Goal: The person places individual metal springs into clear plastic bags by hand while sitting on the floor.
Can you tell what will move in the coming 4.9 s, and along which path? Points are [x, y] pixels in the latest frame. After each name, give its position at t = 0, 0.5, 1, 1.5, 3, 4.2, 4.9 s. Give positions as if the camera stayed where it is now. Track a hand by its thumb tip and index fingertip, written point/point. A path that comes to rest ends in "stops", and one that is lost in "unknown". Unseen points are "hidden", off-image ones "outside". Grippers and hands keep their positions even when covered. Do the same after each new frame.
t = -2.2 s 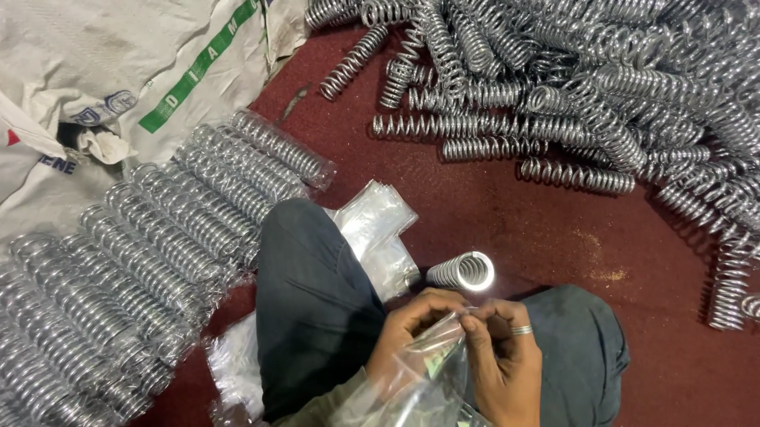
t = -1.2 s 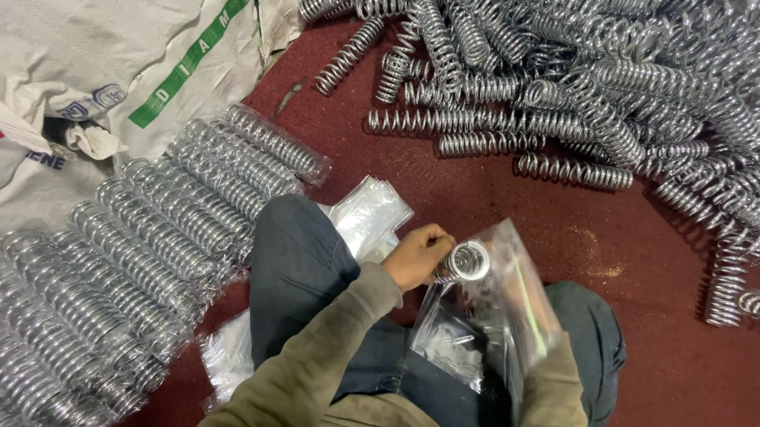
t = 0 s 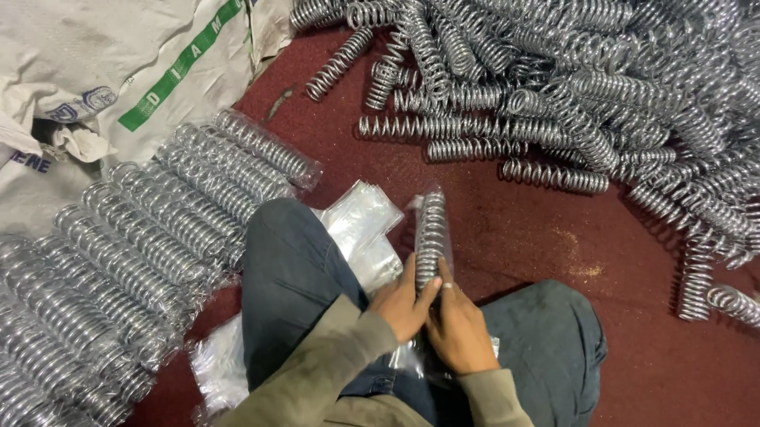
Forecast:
silver coil spring: [431, 243] [418, 286] [441, 310] [438, 320] [159, 189] [200, 193] [200, 193]
clear plastic bag: [431, 235] [420, 287] [441, 312] [438, 321] [159, 190] [200, 193] [200, 193]
silver coil spring: [416, 127] [416, 127] [416, 127] [416, 127] [402, 121] [459, 259] [458, 259]
clear plastic bag: hidden hidden hidden hidden hidden [385, 318] [454, 379]
left hand: [437, 280]/[414, 252] [437, 314]/[422, 265] [446, 324]/[445, 298] [465, 322]/[457, 298] [247, 225]/[238, 199] [356, 291]/[373, 290] [459, 327]/[457, 327]
right hand: [424, 308]/[442, 260] [450, 276]/[458, 249] [460, 300]/[453, 298] [444, 303]/[449, 306] [418, 155]/[427, 119] [446, 267]/[472, 228] [478, 319]/[476, 328]

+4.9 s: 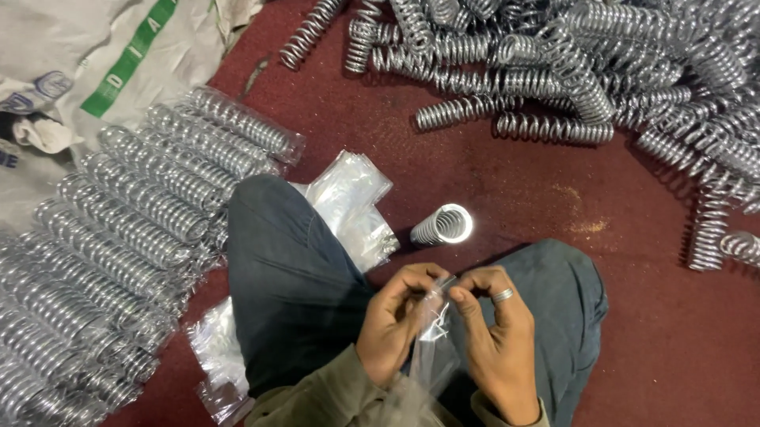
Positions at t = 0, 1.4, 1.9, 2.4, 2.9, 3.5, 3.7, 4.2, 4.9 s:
silver coil spring: [442, 225] [442, 225] [443, 225] [438, 213] [427, 271] [414, 284] [308, 174] [195, 140] [202, 143]
clear plastic bag: [433, 350] [471, 208] [442, 214] [442, 201] [428, 270] [415, 284] [310, 172] [196, 142] [202, 143]
silver coil spring: [553, 128] [553, 128] [553, 128] [553, 128] [553, 128] [553, 128] [553, 128] [553, 128] [496, 195]
left hand: [439, 297]/[437, 296] [422, 212]/[423, 223] [416, 217]/[410, 223] [445, 244]/[424, 230] [453, 283]/[447, 230] [434, 309]/[437, 285] [338, 176]/[335, 161] [285, 178]/[266, 170] [345, 181]/[336, 178]
right hand: [456, 287]/[456, 297] [448, 227]/[446, 223] [445, 232]/[448, 222] [434, 267]/[438, 241] [442, 249]/[435, 244] [433, 296]/[430, 256] [445, 292]/[442, 265] [479, 170]/[503, 152] [468, 198]/[504, 208]

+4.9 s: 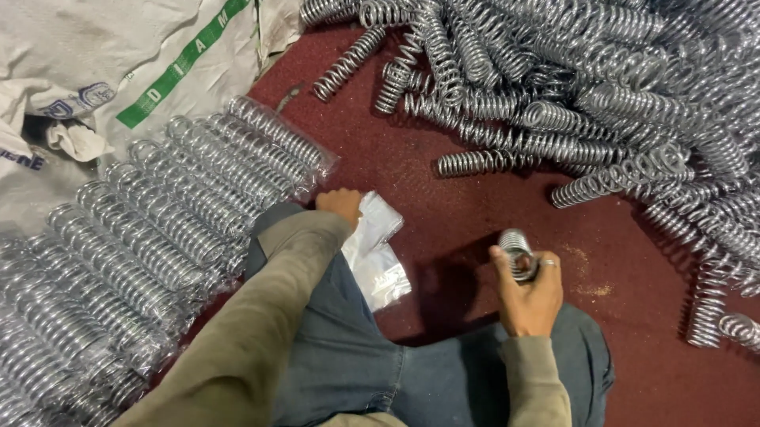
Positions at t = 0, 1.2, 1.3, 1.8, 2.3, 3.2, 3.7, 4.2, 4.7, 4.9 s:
silver coil spring: [517, 254] [449, 311] [449, 311] [449, 311] [449, 311] [447, 316] [469, 297] [450, 315] [460, 361] [449, 344]
clear plastic bag: [370, 219] [474, 415] [470, 426] [432, 389] [418, 366] [448, 299] [479, 287] [446, 313] [458, 360] [448, 343]
left hand: [360, 214]/[351, 209] [441, 355]/[455, 353] [465, 377]/[466, 375] [429, 316]/[429, 332] [420, 291]/[420, 299] [396, 308]/[400, 288] [435, 323]/[436, 289] [447, 358]/[430, 291] [502, 382]/[500, 366] [450, 360]/[446, 336]
right hand: [490, 254]/[522, 267] [499, 358]/[483, 360] [474, 371]/[476, 377] [467, 339]/[468, 351] [448, 295]/[443, 296] [495, 297]/[494, 301] [452, 332]/[449, 303] [467, 313]/[459, 301] [485, 363]/[480, 304] [467, 355]/[464, 313]

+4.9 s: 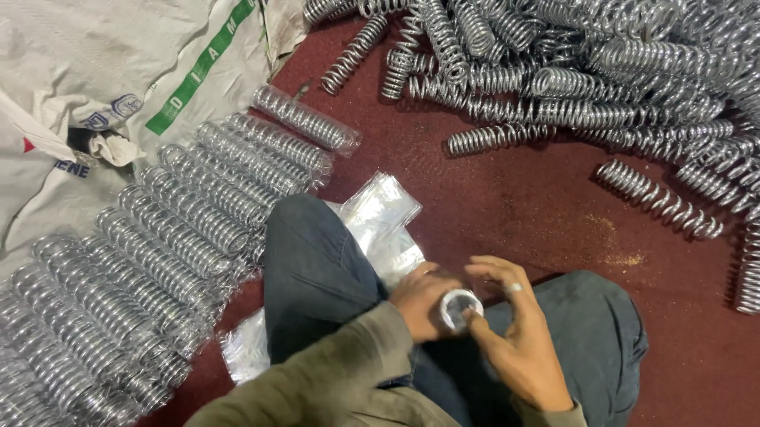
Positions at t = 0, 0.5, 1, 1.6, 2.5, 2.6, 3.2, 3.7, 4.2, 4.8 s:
silver coil spring: [457, 307] [271, 116] [283, 117] stops
clear plastic bag: [457, 307] [270, 116] [283, 117] stops
silver coil spring: [499, 138] [499, 138] [494, 128] [554, 181] [455, 241] stops
clear plastic bag: hidden hidden hidden hidden [364, 185] [357, 161] [414, 346] [400, 323] [445, 261] [443, 258]
spring wrapped in clear plastic: [305, 120] [305, 120] [320, 87] [305, 101] stops
left hand: [464, 326]/[458, 304] [333, 168]/[318, 126] [359, 122]/[346, 85] [338, 132]/[333, 111] [348, 180]/[341, 174] [354, 161]/[347, 154] [455, 299]/[461, 289] [421, 243]/[429, 264] [445, 227]/[447, 236] [430, 233]/[433, 239]
right hand: [474, 314]/[467, 272] [478, 303]/[480, 295] [445, 155]/[453, 122] [505, 201]/[556, 197] [430, 258]/[449, 232] [431, 253]/[470, 210] [476, 270]/[485, 270] [462, 278]/[459, 285] [469, 238]/[468, 229] [469, 258]/[475, 243]

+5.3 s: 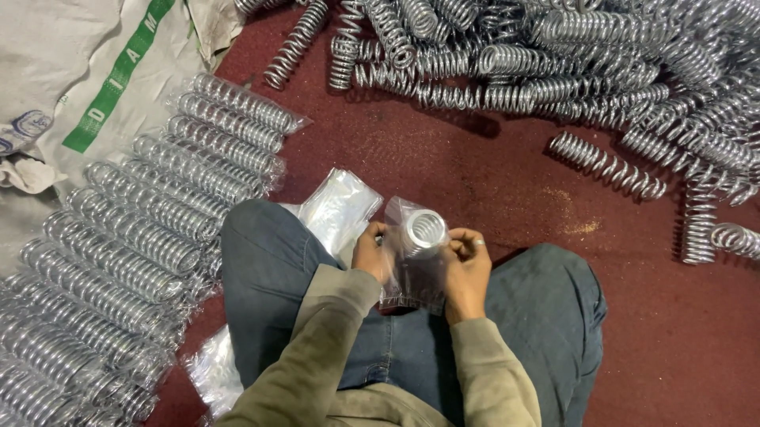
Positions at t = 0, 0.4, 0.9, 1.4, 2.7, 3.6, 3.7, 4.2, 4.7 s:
silver coil spring: [422, 231] [419, 229] [410, 212] [405, 307] [223, 141] [204, 149] stops
clear plastic bag: [414, 253] [415, 232] [414, 202] [406, 306] [222, 142] [204, 149] stops
silver coil spring: [608, 165] [608, 165] [608, 165] [608, 165] [614, 168] [551, 199] [516, 204] [407, 246] [420, 240]
clear plastic bag: hidden hidden hidden hidden hidden [336, 198] [336, 199] [334, 175] [360, 248]
left hand: [393, 235]/[397, 238] [387, 243]/[383, 236] [422, 259]/[391, 239] [423, 298]/[438, 284] [285, 176]/[273, 158] [313, 202]/[312, 192] [311, 200]/[311, 191] [309, 165]/[309, 156] [338, 228]/[339, 219]
right hand: [443, 245]/[450, 235] [425, 249]/[435, 241] [392, 293]/[423, 240] [400, 316]/[397, 309] [565, 191]/[618, 154] [552, 219]/[564, 203] [521, 218]/[515, 190] [422, 256]/[409, 233] [412, 223]/[407, 209]

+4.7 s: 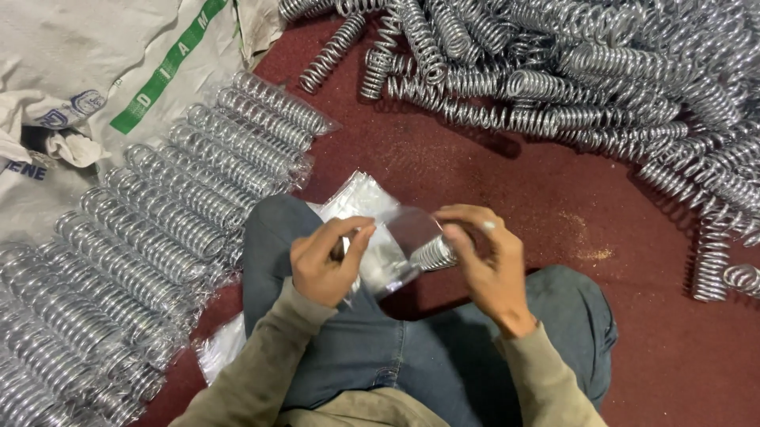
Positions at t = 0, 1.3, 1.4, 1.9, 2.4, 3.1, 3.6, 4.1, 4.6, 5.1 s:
silver coil spring: [436, 251] [436, 251] [436, 251] [442, 253] [438, 249] [452, 296] [397, 221] [253, 114] [264, 117] [264, 117]
clear plastic bag: [389, 247] [427, 267] [431, 251] [431, 249] [436, 242] [451, 296] [398, 222] [253, 115] [264, 117] [264, 117]
tangled silver coil springs: [500, 117] [500, 117] [500, 117] [500, 117] [500, 117] [500, 117] [500, 117] [500, 117] [465, 141] [465, 194]
left hand: [370, 226]/[372, 218] [441, 222]/[445, 238] [432, 224]/[435, 235] [412, 248]/[410, 251] [443, 272]/[428, 244] [470, 297]/[469, 294] [411, 239]/[415, 213] [310, 157]/[295, 131] [350, 204]/[337, 201] [336, 198]/[337, 196]
right hand: [444, 227]/[439, 214] [471, 227]/[468, 235] [472, 229]/[464, 232] [443, 251]/[440, 241] [441, 282]/[440, 262] [449, 306]/[467, 315] [471, 300]/[474, 279] [487, 173]/[494, 155] [477, 173]/[506, 171] [469, 222]/[452, 224]

